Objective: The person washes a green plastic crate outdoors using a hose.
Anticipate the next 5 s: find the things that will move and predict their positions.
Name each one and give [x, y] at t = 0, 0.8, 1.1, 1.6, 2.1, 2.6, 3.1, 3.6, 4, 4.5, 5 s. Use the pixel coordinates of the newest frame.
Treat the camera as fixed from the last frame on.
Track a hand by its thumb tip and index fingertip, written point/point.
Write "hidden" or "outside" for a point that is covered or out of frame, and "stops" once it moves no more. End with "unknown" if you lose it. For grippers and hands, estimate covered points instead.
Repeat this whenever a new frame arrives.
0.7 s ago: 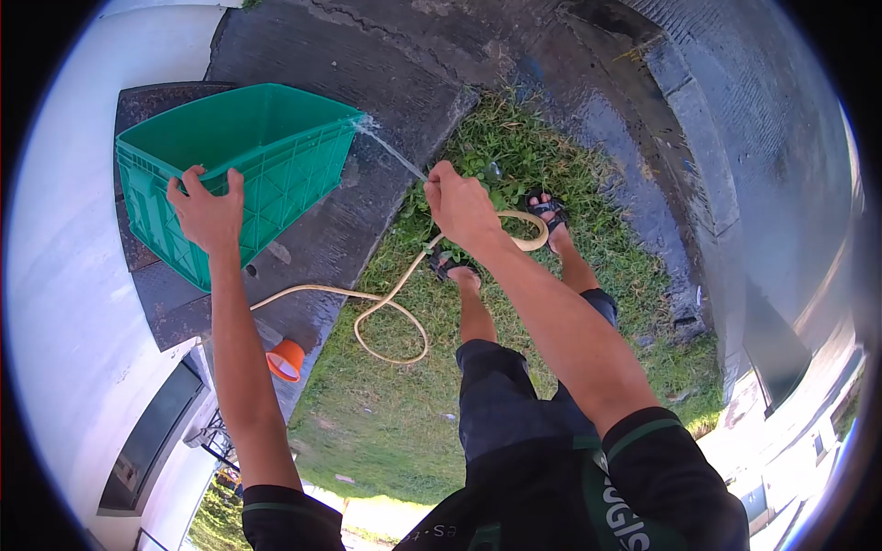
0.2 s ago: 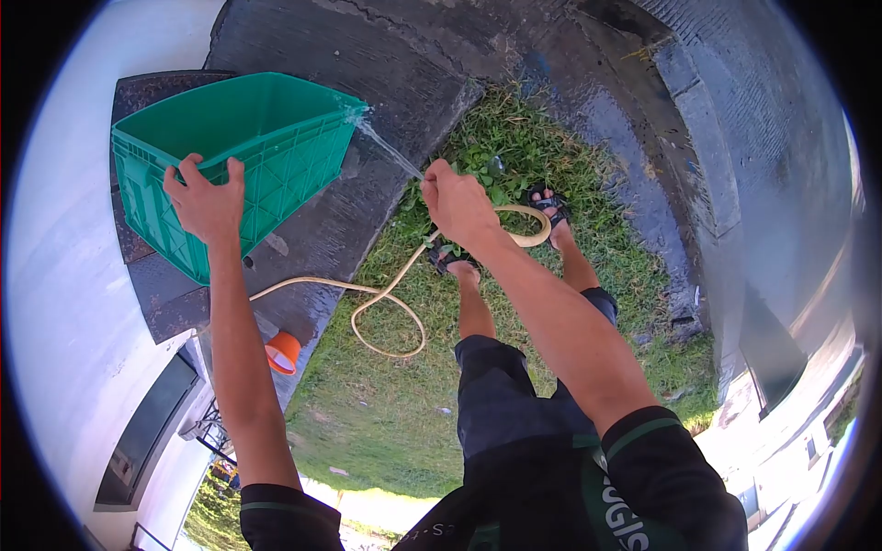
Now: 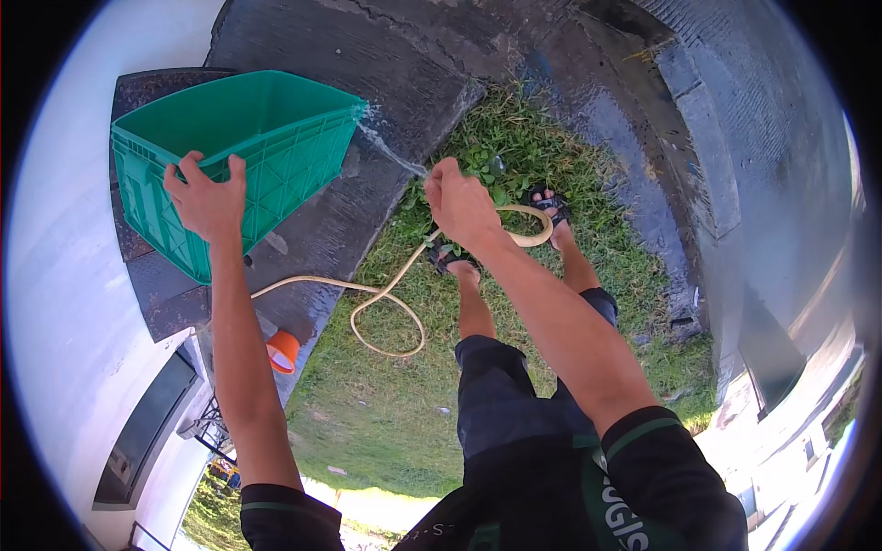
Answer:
green plastic crate: [237, 156] [237, 154] [237, 153] [235, 151] [244, 157] [232, 152] [212, 157] [164, 180] [165, 165] [188, 140] [212, 119]
yellow garden hose: [418, 253] [416, 253] [416, 254] [408, 263] [389, 284] [403, 262] [394, 268] [388, 264] [394, 245] stops
left hand: [232, 157]/[199, 153] [235, 155]/[199, 151] [235, 154]/[198, 150] [215, 154]/[200, 158] [205, 242]/[172, 232] [194, 212]/[159, 201] [182, 177]/[149, 185] [195, 187]/[152, 183] [216, 174]/[169, 168] [231, 203]/[184, 175] unknown
right hand: [435, 185]/[446, 185] [445, 198]/[462, 216] [446, 197]/[463, 215] [418, 215]/[438, 229] [346, 230]/[371, 231] [353, 190]/[373, 197] [349, 203]/[366, 208] [415, 209]/[431, 206] [564, 193]/[572, 193] [393, 199]/[400, 187] [332, 76]/[333, 59]

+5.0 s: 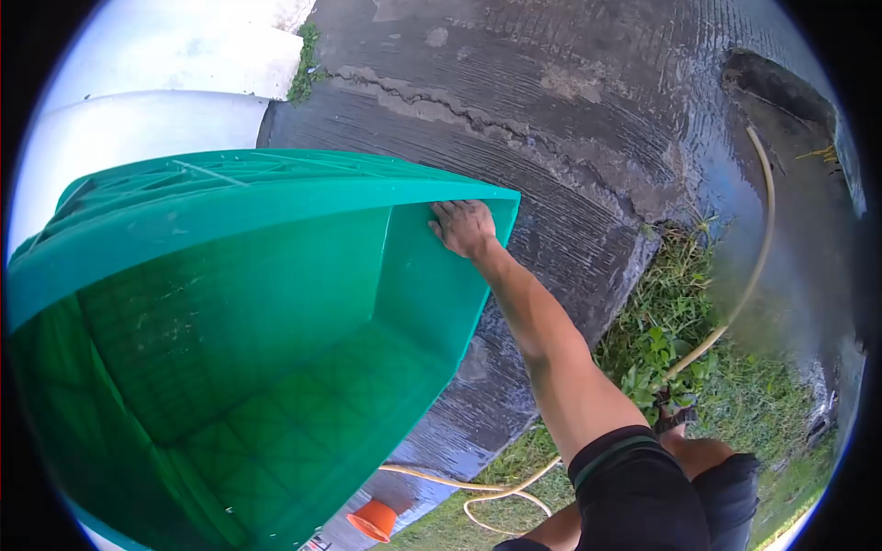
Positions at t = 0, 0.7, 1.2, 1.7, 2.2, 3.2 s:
green plastic crate: [198, 399] [263, 308] [250, 432] outside [206, 448] hidden
right hand: [430, 234]/[426, 205] [382, 264]/[381, 235] [566, 411]/[556, 394] unknown

